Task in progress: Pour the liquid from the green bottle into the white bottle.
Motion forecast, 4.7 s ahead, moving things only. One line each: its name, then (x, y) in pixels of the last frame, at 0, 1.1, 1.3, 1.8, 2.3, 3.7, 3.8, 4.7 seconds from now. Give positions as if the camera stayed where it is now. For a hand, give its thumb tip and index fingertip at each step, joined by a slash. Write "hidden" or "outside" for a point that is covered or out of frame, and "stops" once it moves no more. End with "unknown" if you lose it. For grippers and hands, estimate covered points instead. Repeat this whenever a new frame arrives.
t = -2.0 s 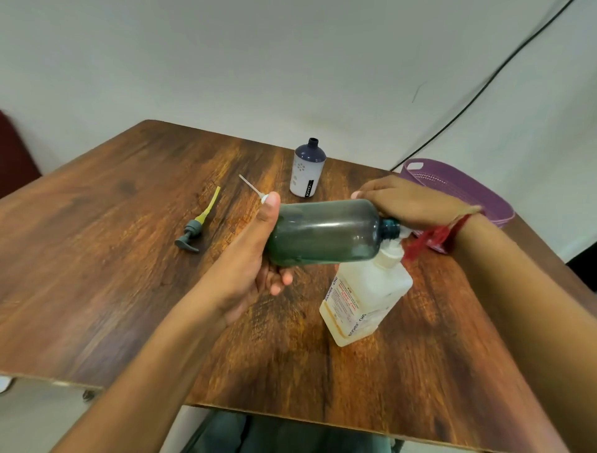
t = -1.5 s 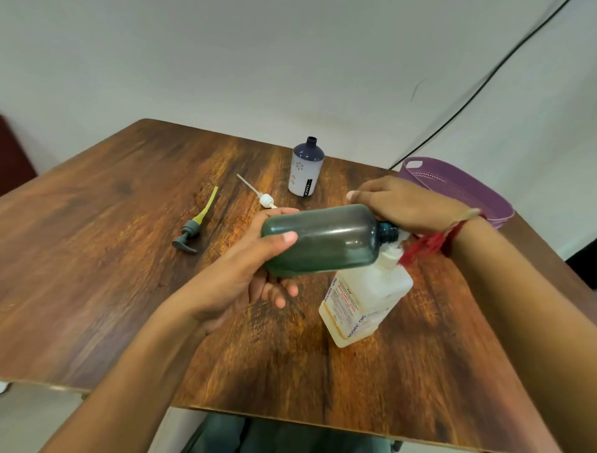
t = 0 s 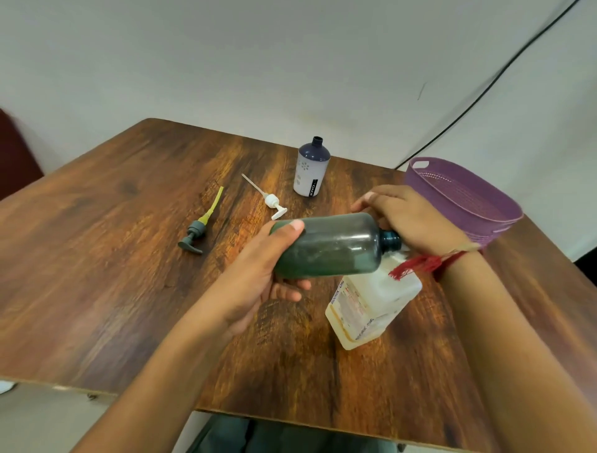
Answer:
right hand: (367, 190)/(352, 210) (359, 183)/(356, 204) (359, 196)/(362, 220) (359, 193)/(357, 214) (362, 188)/(356, 208) (372, 183)/(358, 194) (362, 182)/(351, 195) (351, 195)/(349, 216)

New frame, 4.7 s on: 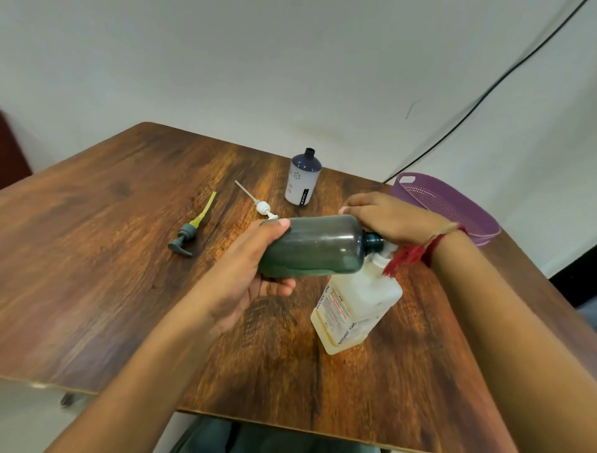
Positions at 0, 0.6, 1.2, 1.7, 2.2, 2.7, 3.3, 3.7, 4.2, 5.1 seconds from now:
dark green translucent bottle: (315, 246) (317, 247) (321, 244) (318, 243) (318, 247) (318, 251) (321, 248) (319, 247) (317, 249) (298, 257)
left hand: (289, 221)/(303, 225) (294, 218)/(304, 226) (292, 216)/(304, 226) (291, 217)/(302, 226) (292, 220)/(302, 224) (293, 226)/(303, 231) (289, 224)/(303, 231) (291, 220)/(305, 229) (291, 223)/(303, 232) (270, 236)/(291, 245)
right hand: (338, 203)/(335, 223) (345, 207)/(334, 223) (343, 198)/(343, 214) (341, 200)/(339, 218) (341, 205)/(336, 226) (339, 198)/(335, 221) (336, 202)/(336, 224) (338, 202)/(336, 222) (341, 208)/(334, 230) (350, 160)/(329, 195)

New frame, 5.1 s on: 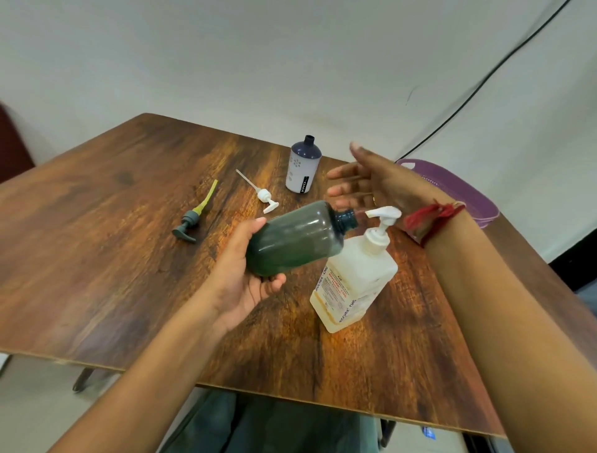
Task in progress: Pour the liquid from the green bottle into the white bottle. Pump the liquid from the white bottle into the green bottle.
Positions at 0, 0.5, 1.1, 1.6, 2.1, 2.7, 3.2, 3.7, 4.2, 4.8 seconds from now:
dark green translucent bottle: (298, 238) (283, 253) (341, 272) (403, 300) (347, 299) (338, 285) (339, 276) (331, 275) (335, 274) (339, 268)
white square pump bottle: (354, 280) (354, 280) (354, 280) (354, 275) (313, 252) (300, 253) stops
left hand: (271, 218)/(291, 228) (249, 242)/(282, 253) (280, 237)/(304, 253) (365, 294)/(368, 239) (335, 261)/(298, 209) (347, 141)/(342, 129) (397, 185)/(370, 205) (377, 197)/(364, 221) (370, 195)/(357, 218) (372, 203)/(359, 221)
right hand: (347, 145)/(328, 180) (393, 239)/(383, 234) (311, 298)/(359, 239) (379, 318)/(407, 261) (326, 311)/(339, 268) (323, 287)/(327, 258) (328, 279)/(326, 253) (320, 276)/(318, 253) (328, 273)/(321, 253) (331, 270)/(325, 248)

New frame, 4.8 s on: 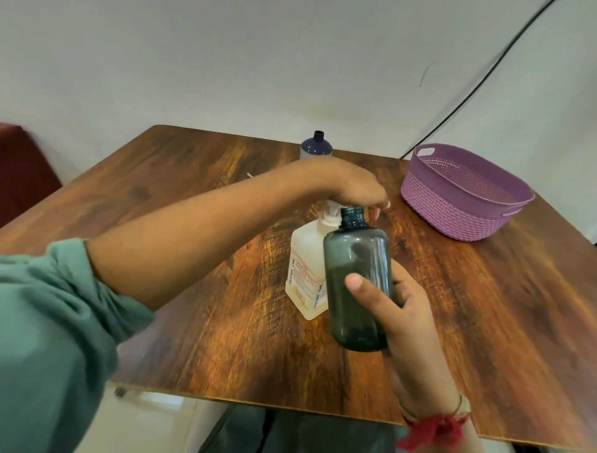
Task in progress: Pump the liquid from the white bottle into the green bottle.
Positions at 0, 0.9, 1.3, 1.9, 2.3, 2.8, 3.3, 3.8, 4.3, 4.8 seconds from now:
dark green translucent bottle: (358, 282) (356, 281) (355, 286) (362, 279) (363, 280) (365, 282) (362, 289) (363, 289) stops
left hand: (389, 201)/(377, 221) (387, 205)/(384, 225) (381, 210)/(382, 230) (399, 201)/(380, 221) (397, 207)/(378, 226) (387, 213)/(376, 229) (379, 215)/(377, 236) (375, 214)/(376, 234) (379, 201)/(376, 221) (378, 202)/(372, 216)
right hand: (350, 286)/(341, 259) (353, 284)/(348, 254) (353, 285)/(345, 258) (364, 281)/(351, 248) (366, 279)/(350, 252) (368, 280)/(351, 256) (371, 285)/(344, 259) (371, 285)/(342, 260) (369, 289)/(350, 258) (371, 290)/(357, 260)

